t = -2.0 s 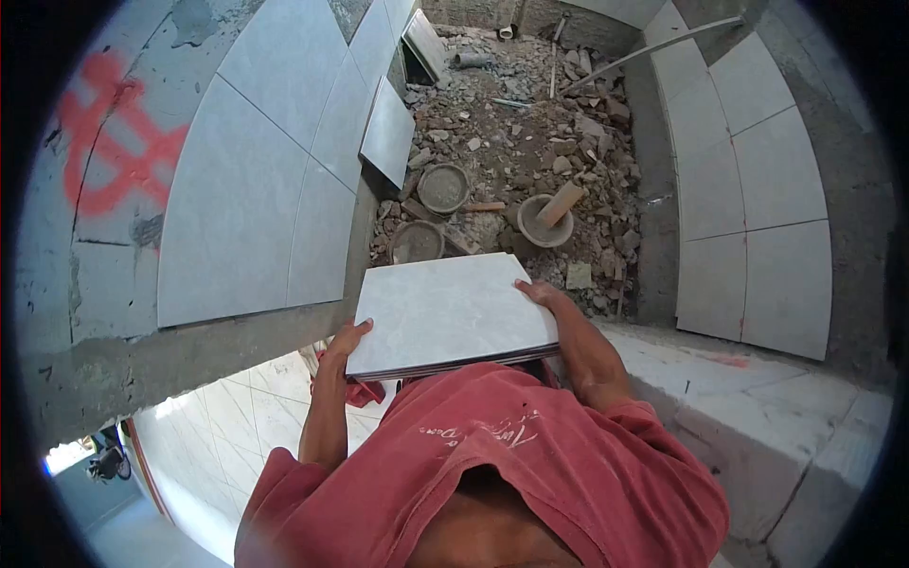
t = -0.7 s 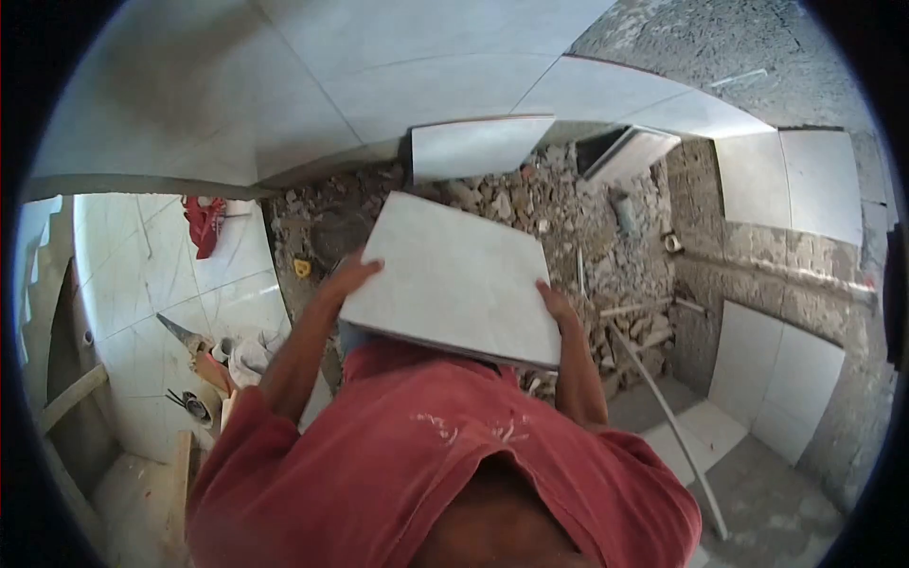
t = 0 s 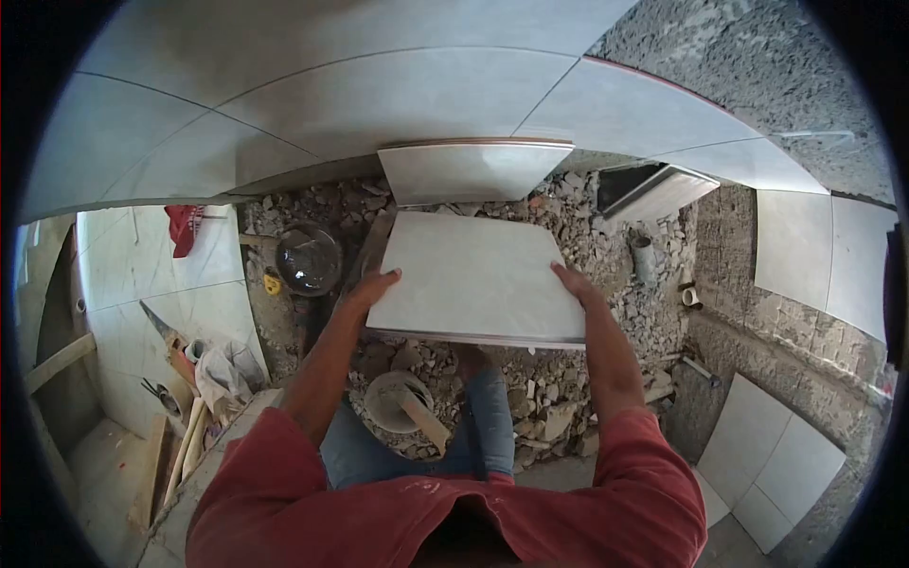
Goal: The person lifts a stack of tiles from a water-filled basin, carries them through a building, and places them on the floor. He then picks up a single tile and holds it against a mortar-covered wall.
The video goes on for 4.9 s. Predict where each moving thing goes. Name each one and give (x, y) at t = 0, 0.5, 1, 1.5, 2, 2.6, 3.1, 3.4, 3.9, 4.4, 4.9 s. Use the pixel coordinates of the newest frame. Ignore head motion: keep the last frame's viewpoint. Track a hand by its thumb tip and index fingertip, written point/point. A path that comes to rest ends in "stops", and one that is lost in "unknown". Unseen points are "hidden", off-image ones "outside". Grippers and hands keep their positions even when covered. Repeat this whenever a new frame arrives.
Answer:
stack of white ceramic tiles: (476, 280) (479, 253) (481, 249) (487, 245) (491, 242) (499, 228) (497, 185) (495, 182) (496, 177) (482, 178) (482, 178)
left hand: (400, 275)/(392, 272) (409, 246)/(404, 251) (411, 241)/(408, 249) (424, 238)/(413, 238) (425, 232)/(417, 236) (425, 205)/(421, 215) (411, 164)/(423, 176) (406, 156)/(418, 166) (405, 161)/(407, 176) (250, 431)/(254, 430) (323, 458)/(328, 453)
right hand: (554, 268)/(567, 271) (539, 229)/(552, 233) (539, 221)/(546, 229) (545, 219)/(548, 226) (549, 220)/(549, 227) (585, 212)/(573, 210) (592, 163)/(580, 171) (592, 150)/(584, 165) (593, 151)/(586, 162) (619, 388)/(621, 393) (539, 265)/(526, 230)

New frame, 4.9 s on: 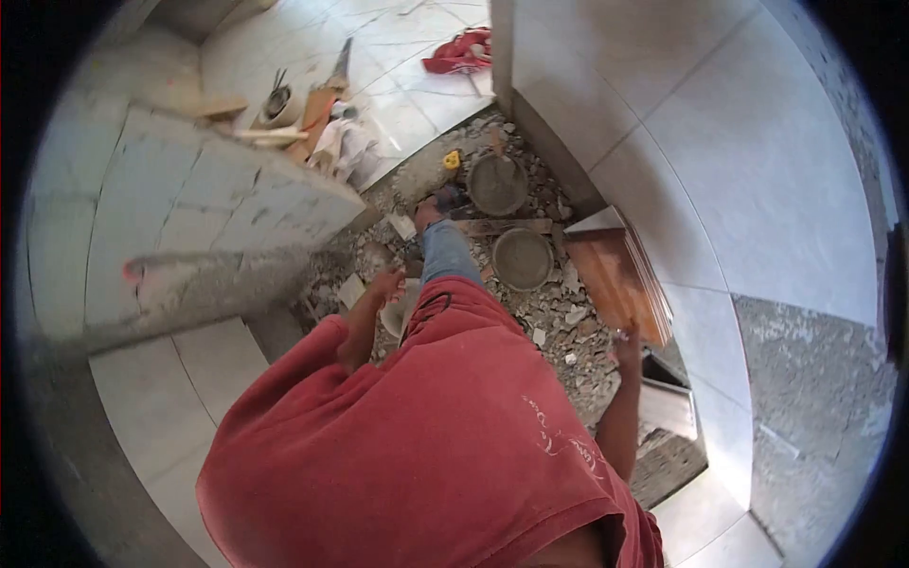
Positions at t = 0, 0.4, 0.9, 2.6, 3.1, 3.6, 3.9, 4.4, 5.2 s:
white mortar basin with wooden float: (401, 308) (401, 308) (401, 308) (401, 308) (401, 308) (401, 308) (401, 308) (408, 314) (376, 402)
left hand: (403, 271)/(404, 273) (385, 364)/(390, 369) (208, 203)/(185, 209) unknown
right hand: (619, 338)/(632, 319) (624, 326)/(620, 320) (604, 372)/(600, 369) unknown

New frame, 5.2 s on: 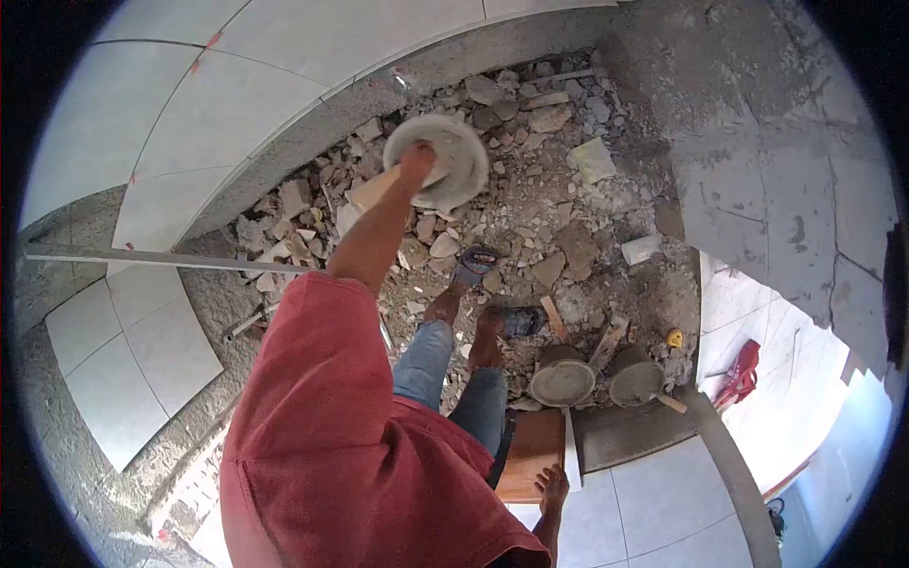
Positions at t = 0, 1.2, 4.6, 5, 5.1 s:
white mortar basin with wooden float: (436, 162) (390, 149) (393, 62) stops
left hand: (430, 152)/(434, 146) (390, 159)/(385, 153) (422, 137)/(420, 135) unknown
right hand: (556, 470)/(555, 465) (578, 427)/(570, 420) unknown

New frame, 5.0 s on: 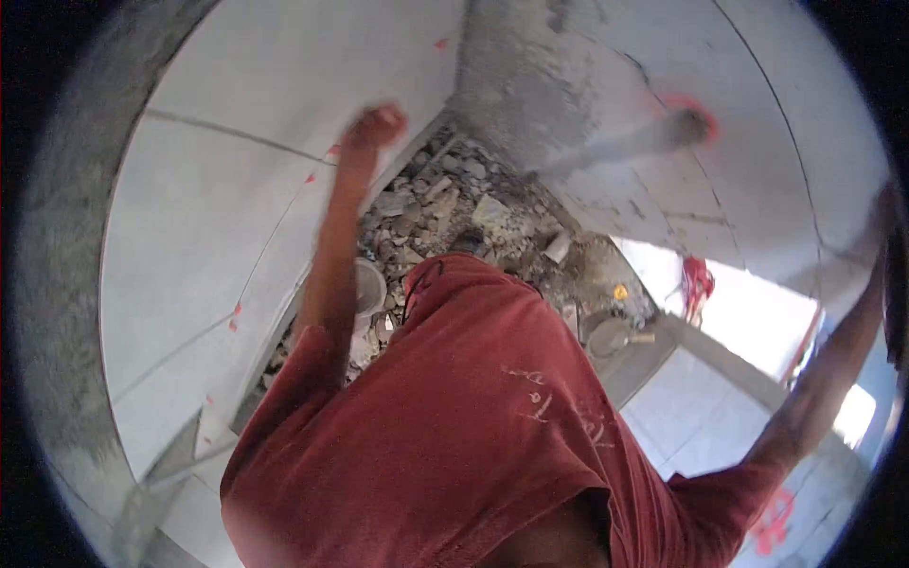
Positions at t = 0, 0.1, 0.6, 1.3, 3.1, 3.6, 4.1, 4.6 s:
left hand: (389, 135)/(393, 126) (330, 65)/(347, 38) unknown

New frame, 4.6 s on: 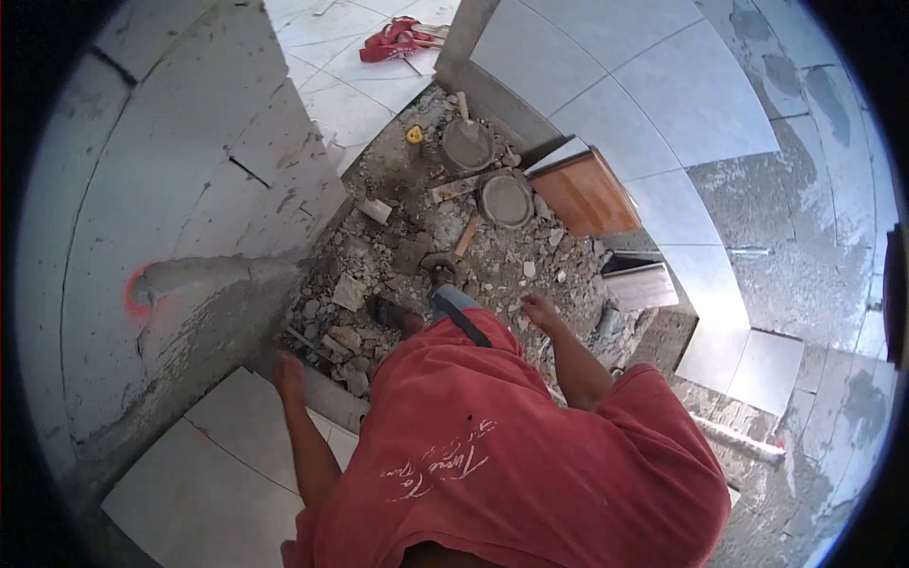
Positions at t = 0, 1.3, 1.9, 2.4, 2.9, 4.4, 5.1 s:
small bunch of white tile offcuts: (641, 287) (641, 287) (641, 287) (641, 287) (641, 287) (642, 289) (635, 304)
left hand: (290, 360)/(295, 361) (483, 216)/(465, 209) (463, 301)/(446, 301) (492, 243)/(482, 240) (475, 305)/(464, 296) (622, 334)/(612, 332) (626, 330)/(616, 329)
right hand: (524, 308)/(524, 304) (586, 308)/(584, 309) (605, 279)/(602, 279) (611, 344)/(608, 345) (663, 332)/(662, 330) (674, 288)/(677, 284) (664, 304)/(666, 299)

